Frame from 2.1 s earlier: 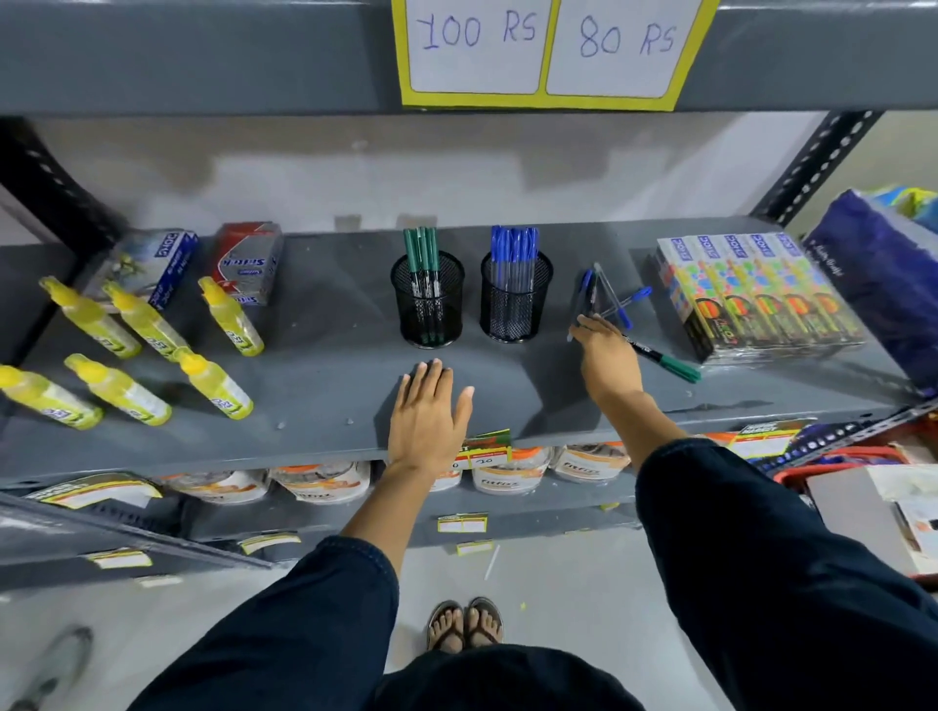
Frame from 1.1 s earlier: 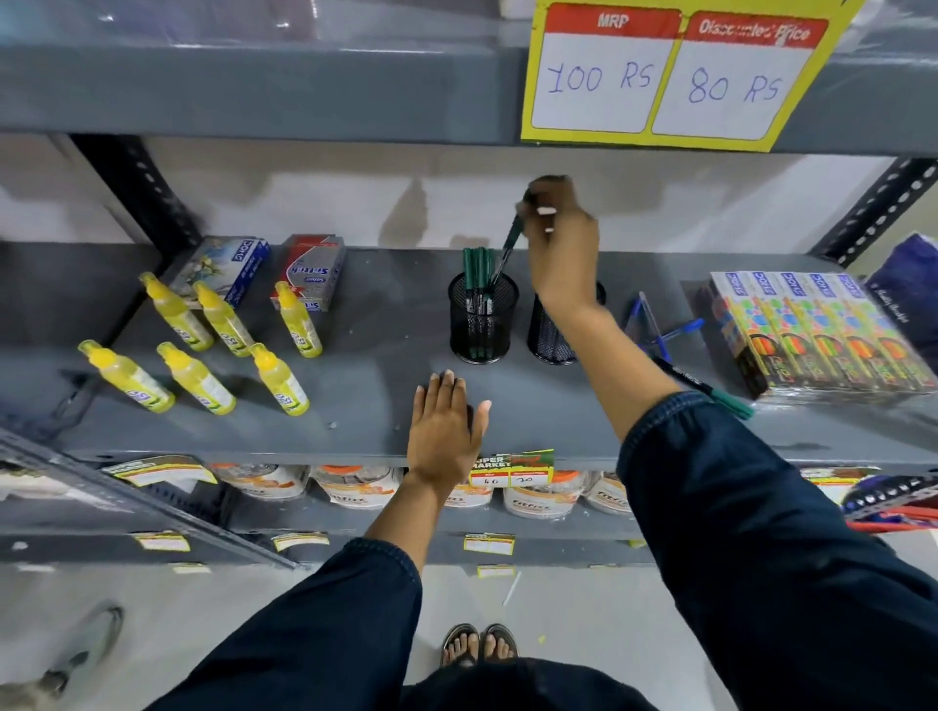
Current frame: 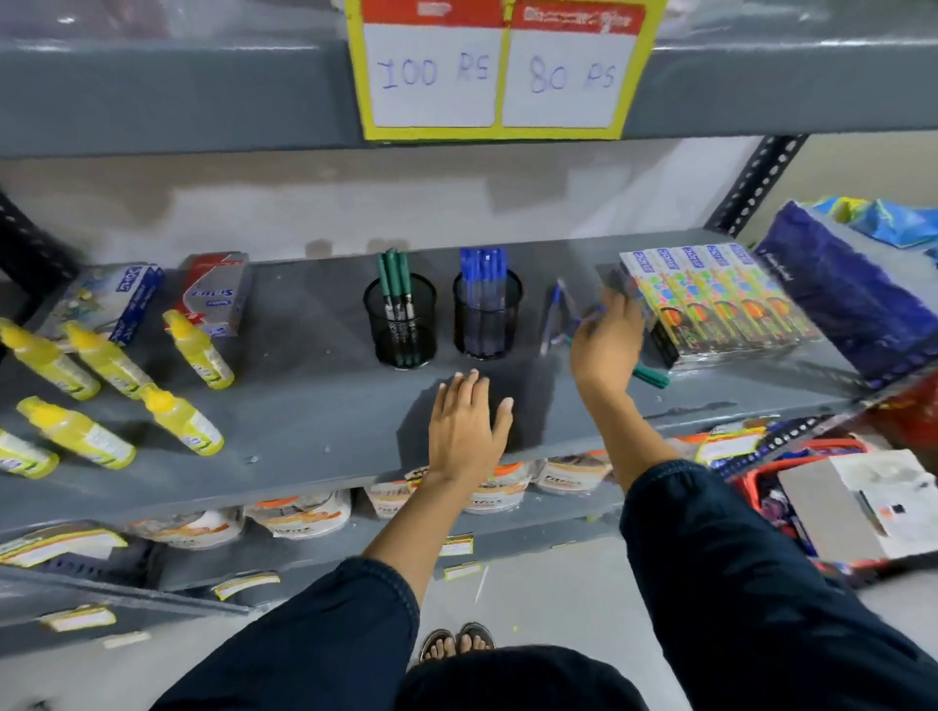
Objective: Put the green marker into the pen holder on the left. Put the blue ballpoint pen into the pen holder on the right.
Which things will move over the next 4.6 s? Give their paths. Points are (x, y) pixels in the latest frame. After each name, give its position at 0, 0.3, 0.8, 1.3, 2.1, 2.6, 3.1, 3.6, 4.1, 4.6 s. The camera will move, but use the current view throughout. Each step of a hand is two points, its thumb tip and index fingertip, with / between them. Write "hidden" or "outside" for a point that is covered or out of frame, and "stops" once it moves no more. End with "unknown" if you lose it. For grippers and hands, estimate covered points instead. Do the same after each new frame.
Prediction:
green marker: (645, 374) (607, 357) (636, 306) (448, 239) (401, 286) hidden hidden hidden hidden hidden
blue ballpoint pen: (570, 305) (570, 305) (570, 305) (570, 305) (570, 305) (570, 305) (573, 306) (595, 268) (538, 223) (492, 277)
left hand: (503, 398)/(479, 392) (523, 413)/(504, 397) (524, 409)/(504, 398) (426, 408)/(403, 405) (419, 415)/(395, 408) (472, 386)/(447, 385) (503, 395)/(477, 394) stops
right hand: (596, 320)/(609, 292) (655, 389)/(655, 375) (650, 277)/(657, 261) (469, 194)/(468, 175) (410, 268)/(398, 244) (488, 231)/(485, 198) (580, 333)/(602, 318) (606, 288)/(603, 284) (573, 169)/(566, 155) (491, 249)/(498, 246)

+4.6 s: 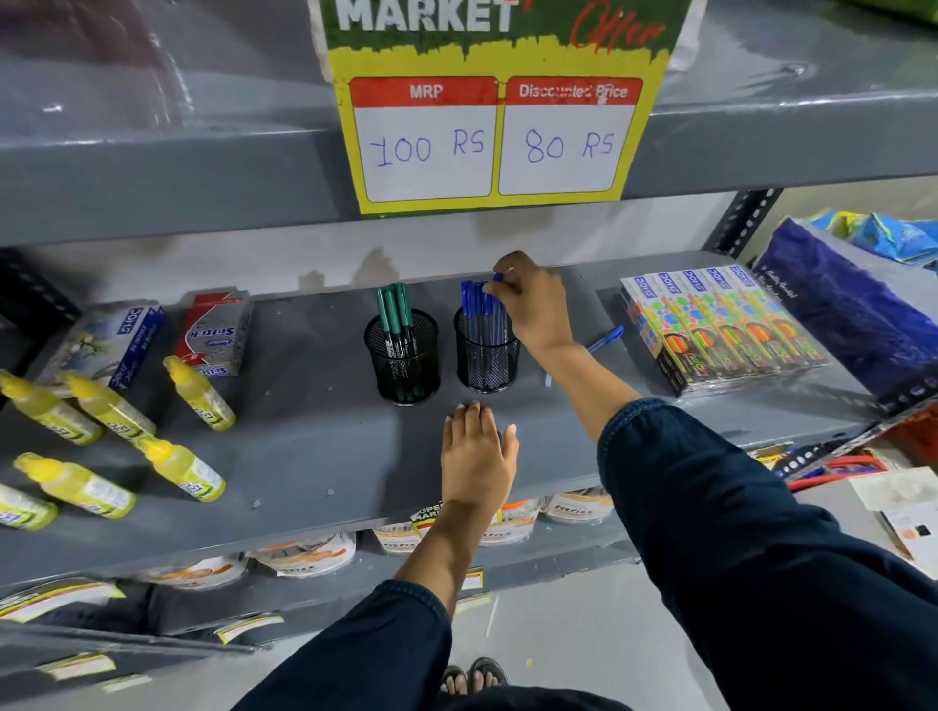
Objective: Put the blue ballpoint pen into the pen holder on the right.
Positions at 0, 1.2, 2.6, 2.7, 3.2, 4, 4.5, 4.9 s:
blue ballpoint pen: (548, 375) (551, 349) hidden hidden hidden hidden hidden hidden
blue ballpoint pen: (595, 346) (595, 346) (595, 346) (595, 346) (593, 357) (561, 265) (507, 314) hidden
left hand: (507, 430)/(484, 427) (506, 430)/(485, 426) (481, 429)/(459, 428) (486, 427)/(465, 426) (508, 433)/(485, 431) stops
right hand: (493, 284)/(499, 280) (565, 350)/(555, 344) (511, 295)/(515, 262) (550, 299)/(560, 277) (571, 360)/(588, 368) (562, 262)/(592, 205) (516, 309)/(512, 275) (511, 300)/(521, 258)

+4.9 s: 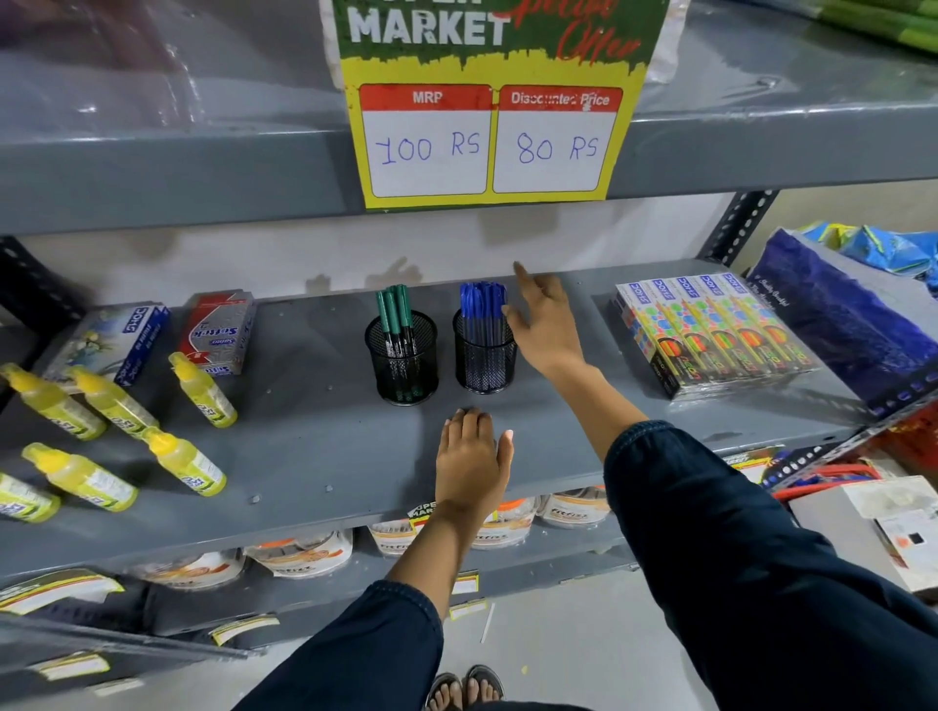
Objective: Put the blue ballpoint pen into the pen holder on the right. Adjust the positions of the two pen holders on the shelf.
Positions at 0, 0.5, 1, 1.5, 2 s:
black mesh holder with green markers: (403, 358) (408, 353) (407, 360) (404, 409) (405, 432)
black mesh holder with blue pens: (485, 349) (484, 349) (483, 354) (486, 407) (490, 433)
left hand: (504, 433)/(485, 435) (438, 355)/(364, 316) (441, 351)/(388, 330) (440, 404)/(374, 372) (446, 430)/(357, 380)
right hand: (508, 302)/(518, 262) (460, 358)/(510, 294) (459, 356)/(501, 305) (460, 413)/(502, 358) (458, 440)/(518, 365)

